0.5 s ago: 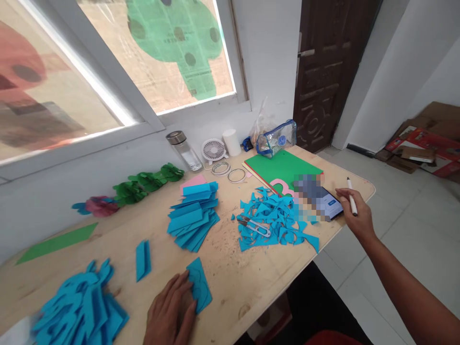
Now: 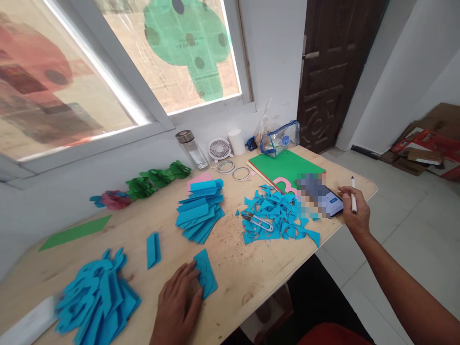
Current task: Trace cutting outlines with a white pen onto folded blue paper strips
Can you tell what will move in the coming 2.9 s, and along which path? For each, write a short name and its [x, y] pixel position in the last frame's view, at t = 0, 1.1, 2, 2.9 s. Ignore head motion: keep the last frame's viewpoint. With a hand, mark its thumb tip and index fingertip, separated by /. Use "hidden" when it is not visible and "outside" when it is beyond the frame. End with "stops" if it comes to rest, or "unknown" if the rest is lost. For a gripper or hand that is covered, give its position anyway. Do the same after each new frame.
white pen: [354, 195] [355, 195] [352, 203] [333, 224]
right hand: [344, 196]/[342, 189] [345, 196]/[344, 188] [345, 206]/[338, 199] [324, 228]/[319, 215]

